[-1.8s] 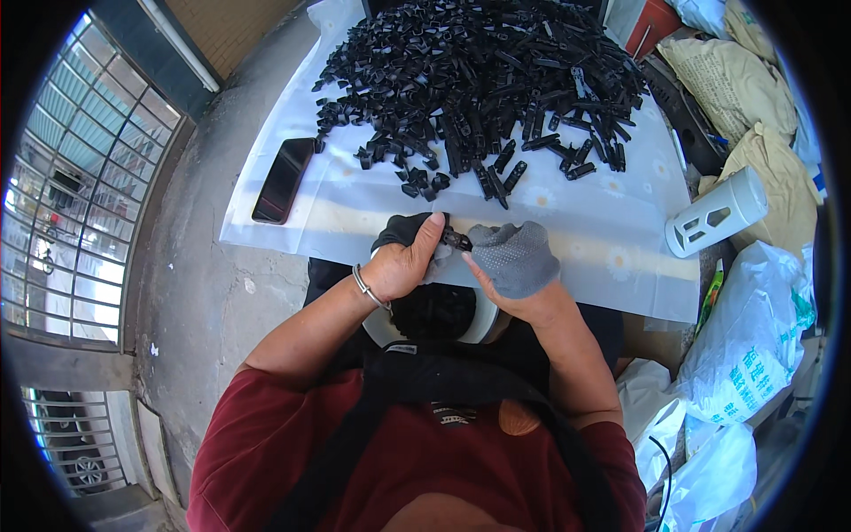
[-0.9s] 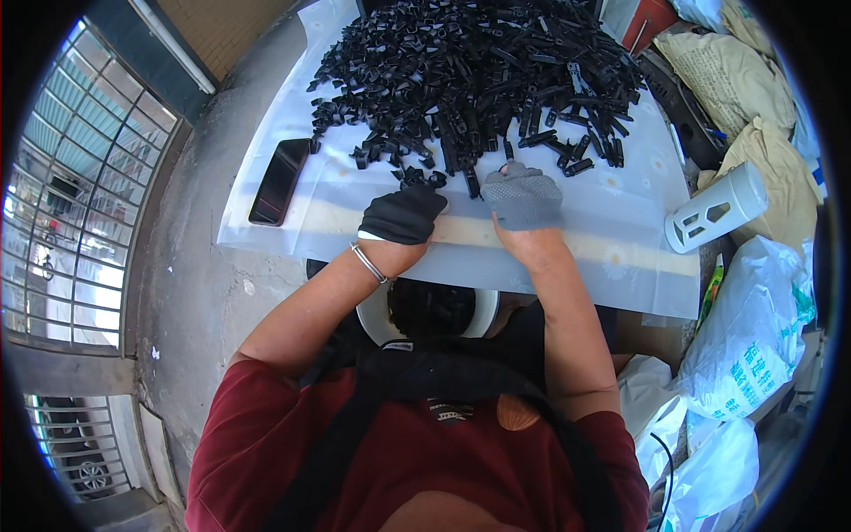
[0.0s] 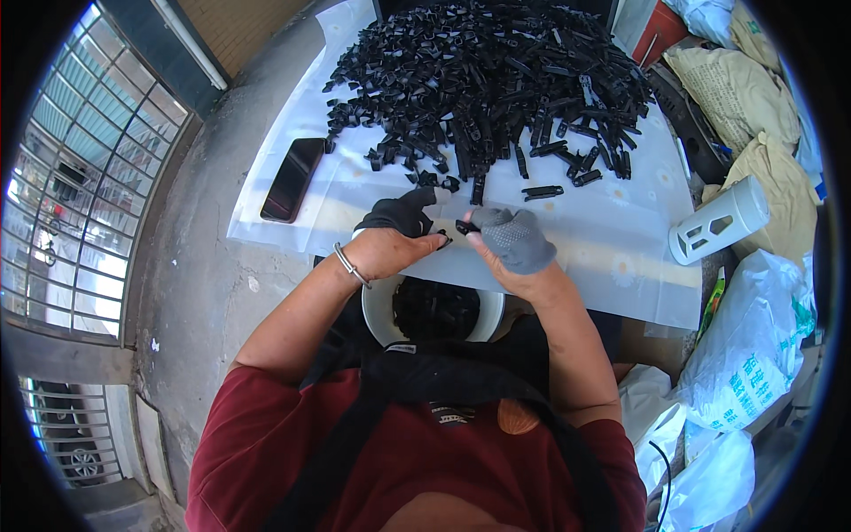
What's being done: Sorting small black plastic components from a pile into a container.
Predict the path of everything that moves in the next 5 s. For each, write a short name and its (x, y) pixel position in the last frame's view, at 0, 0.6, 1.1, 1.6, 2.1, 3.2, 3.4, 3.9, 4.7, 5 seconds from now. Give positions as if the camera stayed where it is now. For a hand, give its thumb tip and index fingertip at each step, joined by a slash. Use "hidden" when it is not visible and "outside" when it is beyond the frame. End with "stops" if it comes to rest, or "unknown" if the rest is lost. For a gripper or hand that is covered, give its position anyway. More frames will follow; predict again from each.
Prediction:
long black plastic piece: (468, 227) (459, 237) (452, 244) hidden hidden hidden hidden hidden hidden hidden
long black plastic piece: (477, 188) (477, 188) (477, 188) (478, 195) (479, 201) (453, 230) (454, 233) (436, 276) hidden hidden
long black plastic piece: (543, 192) (543, 192) (543, 192) (543, 192) (543, 192) (543, 192) (543, 192) (543, 192) (505, 208) (447, 222)
small black plastic clip: hidden hidden hidden hidden (427, 202) (440, 221) (444, 226) hidden hidden hidden
left hand: (437, 233)/(430, 194) (427, 217)/(439, 240) (437, 229)/(435, 244) (415, 202)/(407, 194) (421, 200)/(422, 188) (432, 202)/(440, 225) (438, 209)/(441, 227) (430, 241)/(413, 247) (413, 193)/(404, 186) (432, 215)/(427, 207)
right hand: (468, 239)/(470, 223) (466, 252)/(472, 231) (457, 261)/(452, 253) (463, 220)/(473, 208) (488, 214)/(490, 201) (464, 248)/(475, 238) (466, 255)/(470, 243) (460, 251)/(472, 233) (510, 213)/(522, 205) (449, 241)/(451, 221)

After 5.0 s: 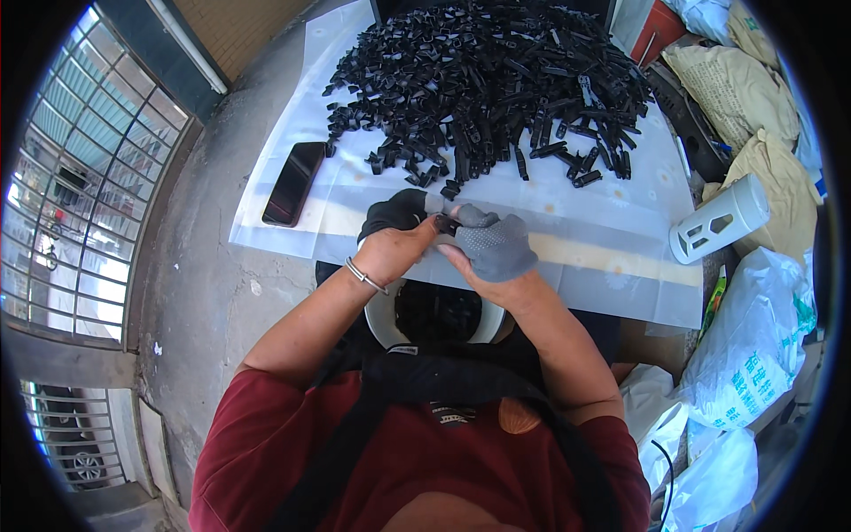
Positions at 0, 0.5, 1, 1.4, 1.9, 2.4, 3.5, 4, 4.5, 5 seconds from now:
long black plastic piece: (449, 225) (462, 233) (455, 245) hidden hidden hidden hidden hidden hidden hidden
long black plastic piece: (520, 164) (520, 164) (520, 164) (520, 164) (492, 187) (467, 220) (455, 236) hidden hidden hidden
long black plastic piece: hidden hidden hidden hidden hidden (493, 160) (493, 160) (493, 160) (491, 179) (488, 181)
small black plastic clip: hidden hidden (437, 213) (437, 213) (446, 222) hidden (446, 229) hidden hidden hidden
left hand: (434, 218)/(429, 210) (433, 207)/(441, 229) (443, 232)/(440, 246) (432, 223)/(421, 214) (436, 225)/(446, 216) (449, 229)/(455, 214) (442, 213)/(444, 239) (434, 240)/(417, 241) (430, 218)/(433, 207) (425, 220)/(417, 211)
right hand: (451, 244)/(453, 224) (468, 250)/(477, 239) (447, 265)/(452, 256) (515, 171)/(529, 172) (508, 199)/(512, 185) (450, 236)/(463, 223) (469, 256)/(468, 247) (506, 187)/(505, 172) (514, 189)/(497, 171) (508, 203)/(504, 188)

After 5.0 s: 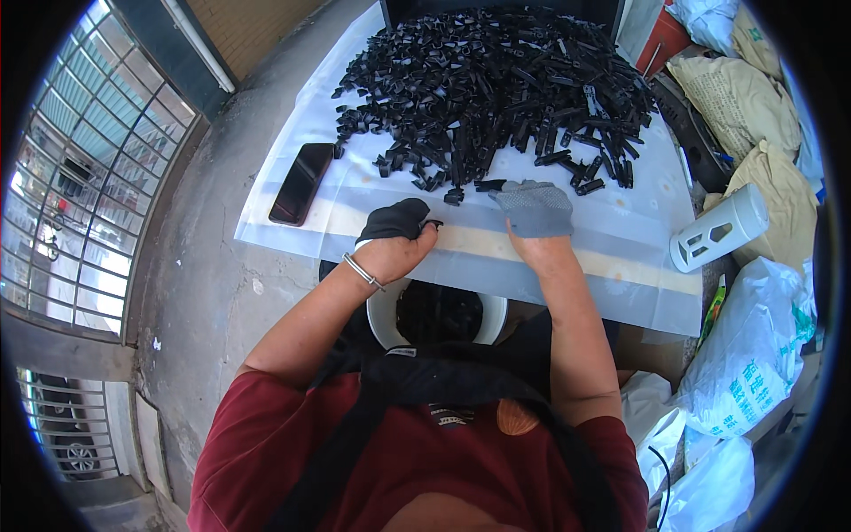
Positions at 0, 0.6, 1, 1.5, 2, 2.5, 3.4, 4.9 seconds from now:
long black plastic piece: (491, 185) (491, 185) (491, 185) (491, 185) (491, 185) (477, 196) (457, 214) (446, 242)
small black plastic clip: (435, 223) (444, 230) (449, 240) (446, 234) (445, 241) hidden hidden hidden
small black plastic clip: (453, 196) (453, 196) (453, 196) (453, 196) (453, 196) (457, 196) (447, 225) hidden
left hand: (431, 224)/(423, 214) (440, 228)/(441, 235) (444, 241)/(446, 253) (439, 218)/(445, 244) (442, 225)/(444, 247) (452, 202)/(440, 194) (448, 215)/(453, 230) (442, 228)/(438, 249)
right hand: (512, 209)/(509, 195) (506, 233)/(510, 220) (465, 253)/(465, 230) (473, 256)/(479, 250) (464, 262)/(463, 257) (485, 194)/(496, 186) (452, 229)/(458, 215) (448, 261)/(453, 250)

